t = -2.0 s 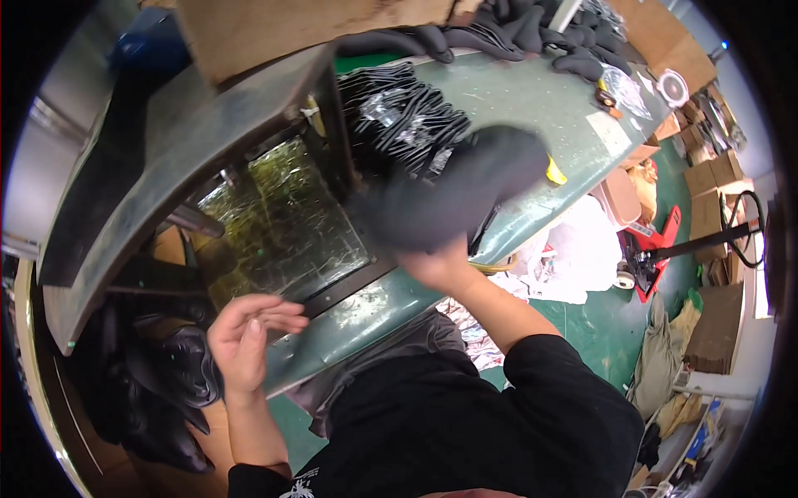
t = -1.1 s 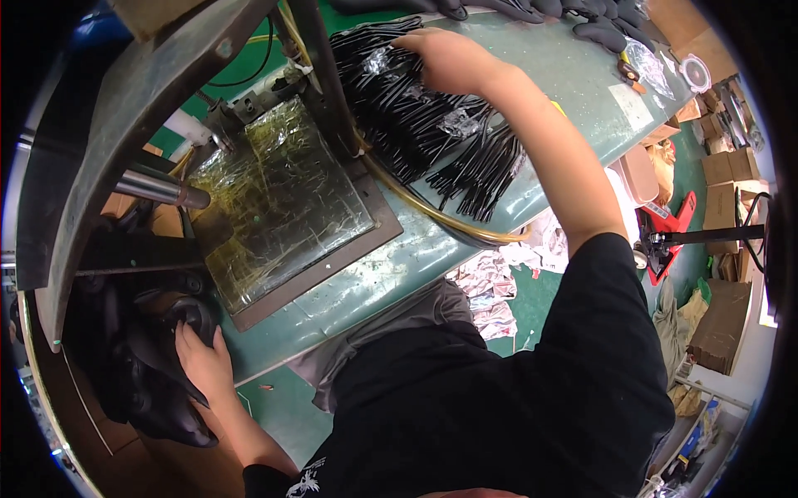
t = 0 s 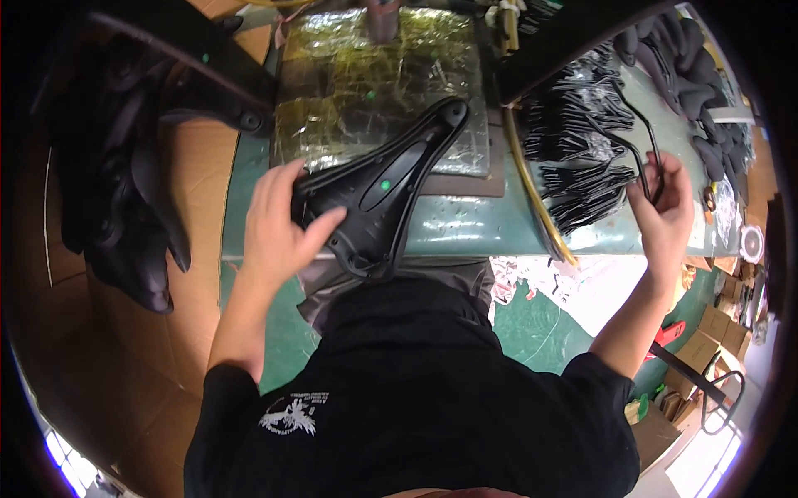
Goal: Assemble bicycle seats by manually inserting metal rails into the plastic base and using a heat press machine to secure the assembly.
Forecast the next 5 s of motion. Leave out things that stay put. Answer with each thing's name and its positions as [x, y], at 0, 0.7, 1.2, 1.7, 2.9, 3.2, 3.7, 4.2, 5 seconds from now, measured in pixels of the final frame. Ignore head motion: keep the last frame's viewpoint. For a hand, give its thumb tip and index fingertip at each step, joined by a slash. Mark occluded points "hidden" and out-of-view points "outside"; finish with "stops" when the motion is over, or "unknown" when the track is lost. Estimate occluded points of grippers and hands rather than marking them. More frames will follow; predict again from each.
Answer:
black bicycle seat with green sticker: [374, 193] [392, 274] [395, 279] [389, 276] [418, 103] [412, 89] [400, 91] [443, 186] [622, 35]
black metal seat rail: [633, 143] [448, 292] [425, 314] [415, 312] [389, 68] [382, 50] [376, 78] [391, 167] hidden
left hand: [335, 207]/[306, 165] [359, 262]/[373, 227] [369, 286]/[403, 240] [373, 280]/[403, 241] [374, 102]/[359, 114] [361, 81]/[348, 90] [367, 94]/[341, 70] [380, 165]/[380, 131] [630, 461]/outside
right hand: [630, 187]/[646, 152] [460, 276]/[456, 258] [431, 302]/[428, 283] [421, 301]/[420, 286] [402, 95]/[416, 61] [396, 80]/[404, 45] [383, 87]/[428, 48] [486, 169]/[482, 106] outside

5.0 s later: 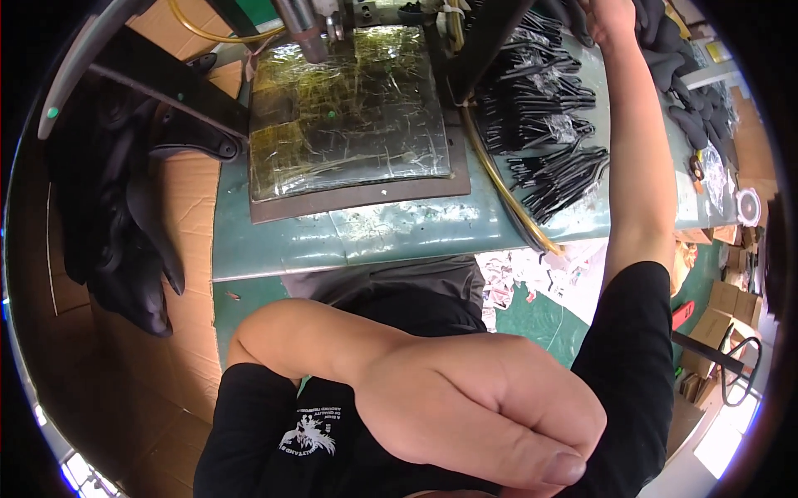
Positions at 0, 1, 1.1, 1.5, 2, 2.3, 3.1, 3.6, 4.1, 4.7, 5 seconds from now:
black bicycle seat: [187, 134] [187, 134] [177, 127] [213, 177] [304, 230] [359, 259] [348, 287] [357, 277] [355, 136] [349, 112] [347, 114]
black metal seat rail: hidden hidden hidden [604, 144] [446, 221] [415, 282] [386, 309] [379, 300] [355, 109] [344, 77] [343, 90]
left hand: [608, 440]/outside [211, 168]/[207, 145] [209, 153]/[205, 128] [232, 222]/[228, 208] [286, 214]/[278, 167] [332, 256]/[327, 203] [322, 282]/[345, 252] [336, 277]/[355, 245] [320, 140]/[315, 130] [329, 106]/[319, 113] [327, 109]/[313, 109]
right hand: outside [575, 68]/[549, 48] [558, 71]/[528, 49] [614, 184]/[624, 158] [456, 265]/[453, 210] [428, 269]/[417, 249] [392, 295]/[385, 275] [375, 292]/[374, 276] [372, 142]/[384, 97] [357, 112]/[368, 75] [344, 104]/[379, 64]

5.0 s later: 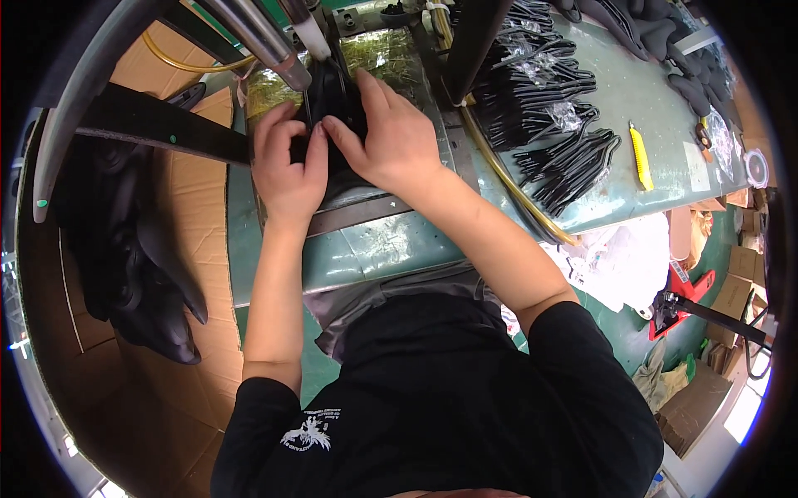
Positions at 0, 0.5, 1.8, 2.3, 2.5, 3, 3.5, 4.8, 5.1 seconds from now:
black bicycle seat: [337, 131] [346, 153] hidden hidden hidden hidden hidden hidden hidden
black bicycle seat with green sticker: hidden hidden [141, 298] [170, 341] [163, 340] [338, 247] [384, 287] [355, 165] [336, 125]
black metal seat rail: [329, 106] [315, 134] hidden hidden hidden hidden hidden hidden hidden
black metal seat rail: hidden hidden hidden hidden hidden [538, 204] [433, 298] [352, 147] [327, 94]
left hand: [318, 127]/[303, 129] [301, 165]/[298, 141] [179, 287]/[148, 281] [143, 360]/[129, 354] [134, 394]/[119, 368] [293, 258]/[290, 217] [343, 286]/[358, 255] [316, 183]/[303, 167] [321, 121]/[309, 136]
right hand: [333, 120]/[361, 74] [414, 152]/[395, 98] [546, 60]/[518, 21] [556, 63]/[522, 32] [554, 81]/[518, 37] [548, 220]/[538, 168] [447, 281]/[432, 266] [379, 169]/[382, 128] [351, 126]/[356, 103]

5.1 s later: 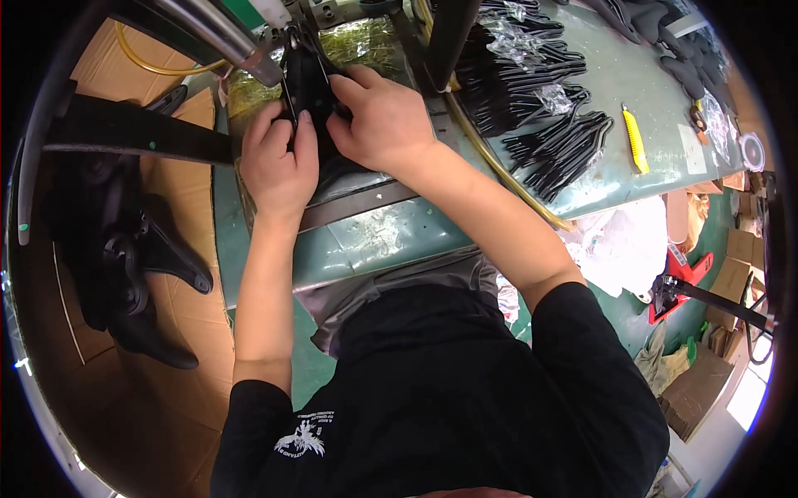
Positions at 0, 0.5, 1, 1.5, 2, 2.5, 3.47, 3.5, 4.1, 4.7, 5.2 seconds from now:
black bicycle seat with green sticker: [319, 118] [327, 128] [424, 229] outside hidden hidden hidden hidden hidden hidden hidden
black bicycle seat: [166, 249] [166, 249] [166, 249] [166, 249] [166, 249] [166, 249] [166, 249] [166, 249] [162, 237] [267, 229] [274, 236]
black metal seat rail: [308, 87] [322, 105] [391, 173] hidden hidden hidden hidden hidden hidden hidden hidden
clear plastic wrap scrap: hidden hidden [543, 40] [543, 40] [543, 40] [506, 27] outside outside [563, 25] hidden hidden
left hand: [304, 115]/[292, 130] [313, 132]/[282, 115] [296, 188]/[332, 155] [271, 238]/[276, 234] [177, 264]/[169, 258] [196, 255]/[173, 242] [181, 308]/[177, 275] [181, 310]/[177, 275] [208, 259]/[199, 225] [340, 221]/[314, 179] [256, 215]/[234, 188]
right hand: [334, 118]/[338, 95] [319, 122]/[362, 70] [449, 178]/[457, 106] [614, 0]/[625, 2] [510, 11]/outside [509, 47]/[511, 35] outside/[538, 0] outside/[544, 1] [539, 26]/[551, 32] [632, 112]/[631, 109] [551, 102]/[560, 98]

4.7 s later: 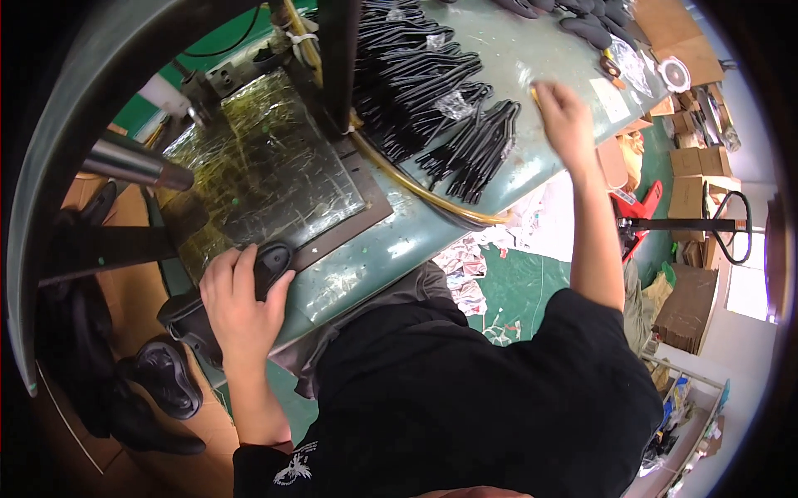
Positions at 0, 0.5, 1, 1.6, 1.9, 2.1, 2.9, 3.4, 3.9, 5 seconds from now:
black bicycle seat: [222, 305] [231, 308] [229, 316] [229, 316] [229, 316] [229, 316] [229, 316] [310, 305] [352, 321] [283, 242]
black metal seat rail: hidden hidden hidden hidden hidden hidden hidden [402, 281] [388, 329] [275, 225]
clear plastic wrap scrap: [454, 105] [459, 102] [464, 91] [630, 197] hidden hidden hidden hidden hidden hidden
left hand: [284, 277]/[249, 248] [210, 292]/[183, 274] [463, 111]/[465, 65] [426, 99]/[428, 61] [362, 246]/[381, 213] [230, 287]/[226, 259] [176, 331]/[149, 297] [274, 319]/[264, 300] [307, 343]/[315, 300] [247, 270]/[250, 245]
right hand: [535, 88]/[534, 85] [452, 105]/[460, 98] [467, 82]/[468, 80] [632, 189]/[632, 195] [567, 193]/[583, 187] [584, 143]/[588, 130] [444, 90]/[390, 66] [424, 312]/[388, 206] [395, 304]/[374, 299] [307, 269]/[298, 191]

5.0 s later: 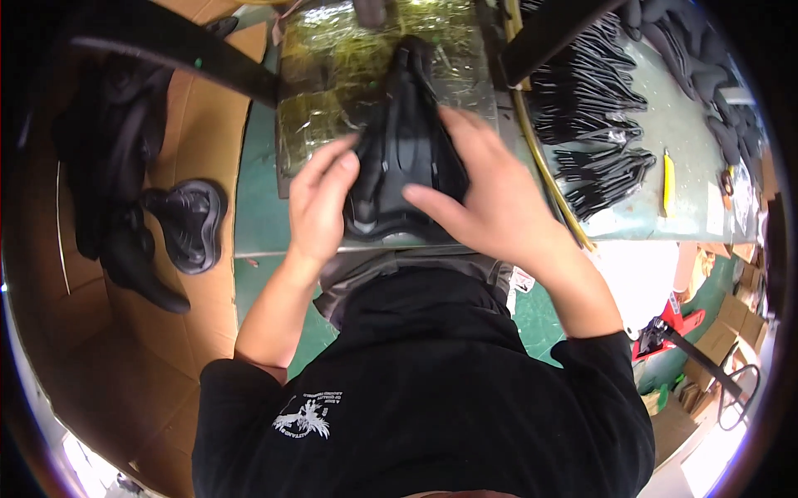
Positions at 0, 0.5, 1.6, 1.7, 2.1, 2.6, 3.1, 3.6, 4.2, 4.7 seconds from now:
black bicycle seat: [401, 152] [387, 94] [407, 197] [501, 220] [661, 42] hidden hidden hidden hidden hidden
black bicycle seat: [190, 224] [190, 224] [190, 224] [190, 224] [190, 224] [184, 221] [234, 240] [379, 268] [417, 274] [422, 280]
black metal seat rail: [404, 131] [383, 55] [402, 135] [472, 158] hidden hidden hidden hidden hidden hidden
black metal seat rail: hidden hidden hidden hidden hidden hidden hidden [648, 155] [457, 297] [451, 321]
left hand: [348, 159]/[359, 139] [372, 94]/[362, 102] [358, 166]/[376, 130] [368, 173]/[401, 133] [178, 195]/[182, 187] [176, 235]/[157, 237] [207, 274]/[212, 228] [318, 277]/[345, 236] [367, 260]/[397, 224] [372, 271]/[405, 233]
right hand: [417, 190]/[449, 112] [407, 98]/[413, 48] [485, 154]/[492, 89] [518, 173]/[543, 121] [651, 74]/[653, 79] [625, 80]/[616, 60] [637, 101]/[620, 66] [626, 200]/[649, 135] [478, 277]/[465, 261] [480, 314]/[467, 293]

